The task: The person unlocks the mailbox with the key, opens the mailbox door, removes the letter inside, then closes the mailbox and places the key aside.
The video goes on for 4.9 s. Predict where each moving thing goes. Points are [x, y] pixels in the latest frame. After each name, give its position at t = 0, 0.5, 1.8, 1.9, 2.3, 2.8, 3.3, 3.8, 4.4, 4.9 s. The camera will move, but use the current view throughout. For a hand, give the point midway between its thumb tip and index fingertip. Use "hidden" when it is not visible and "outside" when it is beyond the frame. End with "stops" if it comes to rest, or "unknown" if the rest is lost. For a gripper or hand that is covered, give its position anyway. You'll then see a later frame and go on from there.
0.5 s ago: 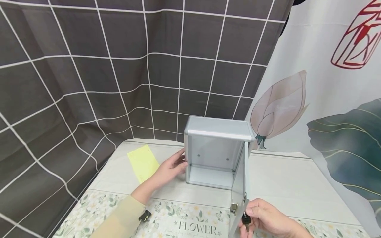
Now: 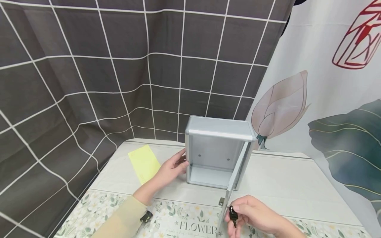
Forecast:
silver mailbox door: [235, 186] [225, 179] [216, 165] stops
black-headed keys: [233, 215] [216, 205] [197, 175] [196, 174] [196, 171] [196, 170] [195, 170] [196, 170] [197, 168] [198, 168]
right hand: [234, 217] [215, 206] [196, 176] [195, 175] [195, 171] [195, 170] [195, 171] [195, 170] [195, 171] [201, 174]

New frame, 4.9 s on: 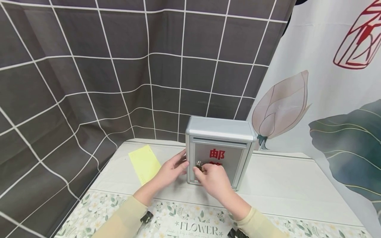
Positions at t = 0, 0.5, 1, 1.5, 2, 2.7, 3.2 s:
black-headed keys: [199, 168] [199, 168] [199, 168] [199, 171] [202, 176] [211, 195] [213, 204]
right hand: [201, 174] [202, 174] [202, 174] [202, 177] [200, 182] [212, 199] [214, 210]

